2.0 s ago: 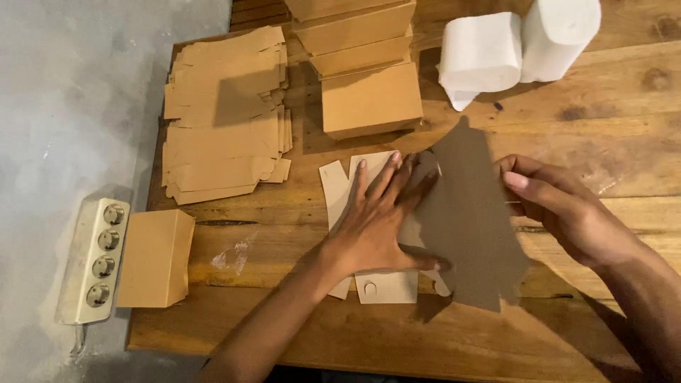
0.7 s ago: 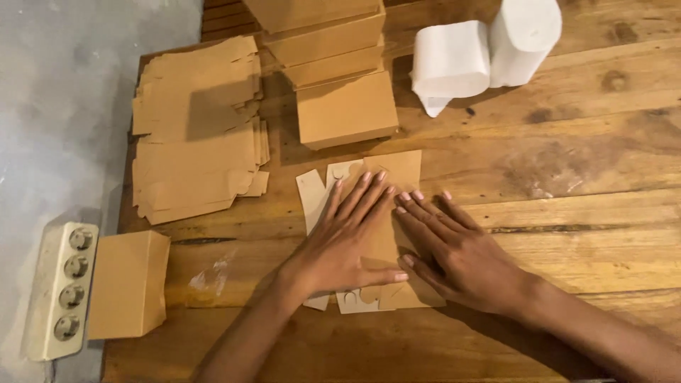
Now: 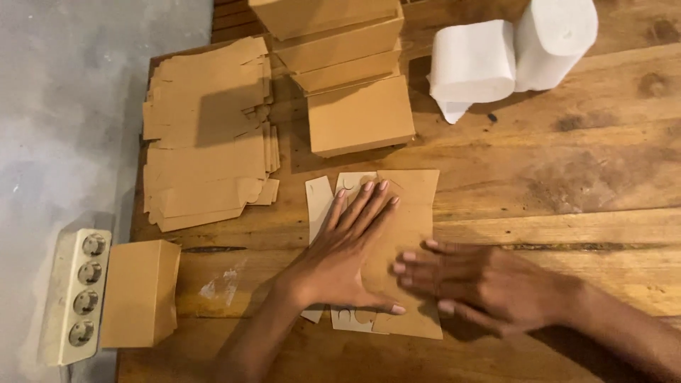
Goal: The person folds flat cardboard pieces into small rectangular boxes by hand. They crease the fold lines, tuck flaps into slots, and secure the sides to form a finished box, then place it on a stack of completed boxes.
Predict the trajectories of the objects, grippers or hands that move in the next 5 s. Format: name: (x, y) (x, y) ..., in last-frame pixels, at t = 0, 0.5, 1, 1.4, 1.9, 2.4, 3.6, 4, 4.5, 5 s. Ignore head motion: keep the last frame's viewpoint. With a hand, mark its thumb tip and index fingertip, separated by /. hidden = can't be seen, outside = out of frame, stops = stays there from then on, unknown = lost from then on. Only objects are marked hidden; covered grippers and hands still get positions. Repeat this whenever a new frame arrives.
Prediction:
flat die-cut cardboard box blank: (388, 250) (390, 262) (386, 260) (387, 261) (387, 267) stops
left hand: (403, 315)/(396, 195) (404, 319)/(399, 200) (403, 320)/(393, 198) (404, 325)/(395, 197) (405, 328)/(394, 201) (402, 323)/(390, 200) (409, 327)/(390, 201) (402, 322)/(388, 200) (406, 330)/(391, 200) (404, 330)/(391, 201)
right hand: (443, 307)/(397, 280) (433, 267)/(420, 208) (415, 339)/(391, 281) (425, 312)/(396, 254) (425, 278)/(411, 216) (406, 369)/(380, 302) (424, 307)/(414, 213) (406, 363)/(377, 304) (437, 277)/(405, 230) (441, 268)/(415, 224)

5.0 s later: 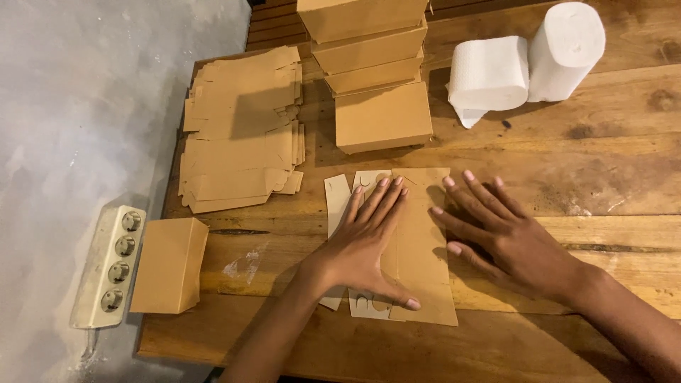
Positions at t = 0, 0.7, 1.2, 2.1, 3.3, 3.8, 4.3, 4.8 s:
flat die-cut cardboard box blank: (398, 245) (400, 244) (400, 247) (384, 250) (425, 263) (468, 260) (438, 255) (435, 252)
left hand: (415, 309)/(408, 190) (416, 308)/(407, 190) (417, 311)/(408, 189) (365, 265)/(361, 191) (413, 257)/(424, 217) (442, 268)/(451, 228) (357, 214)/(337, 201) (354, 222)/(332, 196)
right hand: (452, 252)/(430, 208) (451, 290)/(426, 280) (455, 233)/(441, 205) (421, 254)/(420, 195) (521, 190)/(495, 191) (595, 141)/(561, 148) (469, 228)/(457, 208) (451, 241)/(434, 215)

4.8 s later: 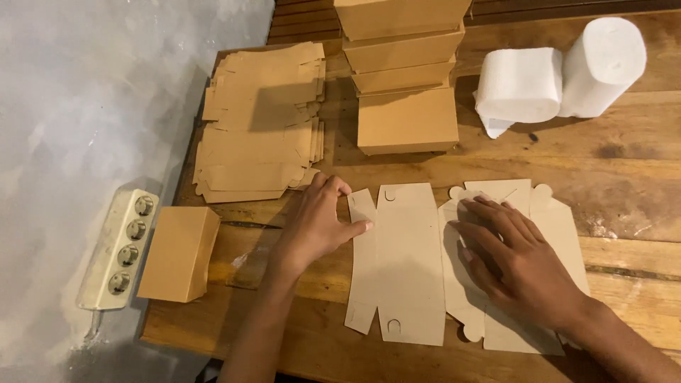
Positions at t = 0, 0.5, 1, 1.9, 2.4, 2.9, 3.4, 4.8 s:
flat die-cut cardboard box blank: (452, 264) (453, 263) (483, 268) (490, 274) (487, 277) (487, 278) stops
left hand: (369, 226)/(348, 198) (378, 217)/(357, 178) (433, 244)/(436, 218) (448, 284)/(434, 188) (442, 308)/(433, 185) (424, 225)/(400, 162) (441, 304)/(432, 183) (435, 266)/(422, 189)
right hand: (469, 255)/(454, 226) (465, 263)/(440, 234) (485, 243)/(457, 225) (464, 262)/(458, 204) (459, 268)/(453, 210) (459, 268)/(452, 213) stops

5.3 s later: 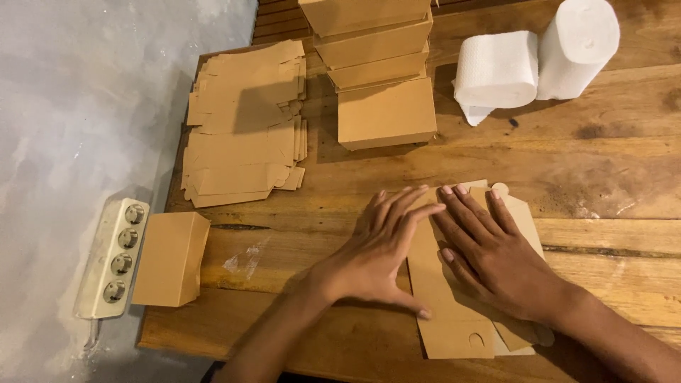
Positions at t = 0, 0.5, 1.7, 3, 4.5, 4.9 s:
left hand: (429, 325)/(439, 205) (418, 281)/(404, 174) (430, 316)/(424, 192) (428, 305)/(414, 185) (546, 344)/(535, 296) (551, 340)/(512, 290)
right hand: (445, 256)/(429, 207) (446, 255)/(430, 207) (446, 255)/(430, 207) (444, 256)/(431, 207) (541, 182)/(519, 163) (513, 193)/(495, 197)

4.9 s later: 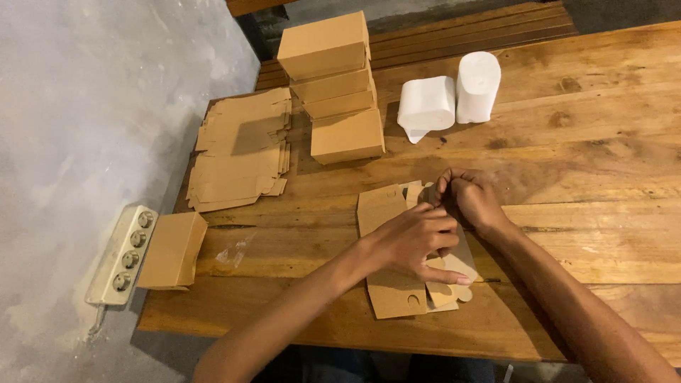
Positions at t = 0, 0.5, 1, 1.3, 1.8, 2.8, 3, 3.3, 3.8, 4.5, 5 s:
flat die-cut cardboard box blank: (413, 249) (383, 250) (373, 236) (367, 222) (354, 209) (358, 209) (358, 209) (355, 211) (352, 207) stops
left hand: (461, 284)/(438, 255) (385, 265)/(356, 234) (412, 303)/(425, 232) (378, 234)/(383, 236) (364, 213)/(370, 224) (374, 220)/(383, 226) (375, 220)/(382, 227) (379, 228)/(383, 230) (370, 246)/(378, 230) (353, 237)/(356, 233) (353, 235)/(360, 212)
right hand: (442, 188)/(429, 191) (447, 192)/(427, 200) (456, 187)/(435, 190) (441, 192)/(421, 197) (415, 233)/(407, 226) (394, 228)/(414, 236) (396, 229)/(396, 230) (394, 233)/(397, 234) (392, 241)/(392, 239) (394, 235)/(384, 221) (392, 238)/(386, 232)

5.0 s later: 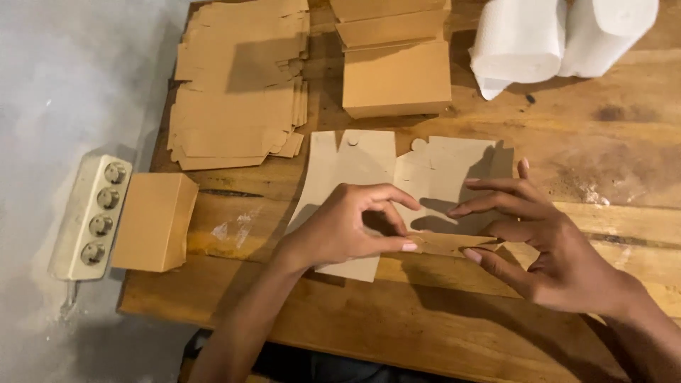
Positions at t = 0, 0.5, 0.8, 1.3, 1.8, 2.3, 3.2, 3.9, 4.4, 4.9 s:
flat die-cut cardboard box blank: (410, 200) (423, 199) (428, 196) (429, 194) (426, 192) (425, 201) (428, 197) (427, 197) (425, 201) (424, 188)
left hand: (414, 251)/(421, 211) (433, 256)/(408, 245) (428, 254)/(411, 242) (442, 255)/(413, 242) (404, 250)/(397, 242) (425, 245)/(425, 216) (432, 246)/(410, 241) (431, 250)/(410, 244) (437, 246)/(406, 244) (437, 243)/(413, 237)
right hand: (469, 258)/(459, 246) (467, 258)/(458, 251) (470, 259)/(464, 254) (471, 253)/(461, 245) (479, 241)/(471, 228) (471, 255)/(461, 240) (472, 256)/(466, 246) (478, 262)/(467, 255) (475, 254)/(465, 248) (468, 245)/(460, 236)

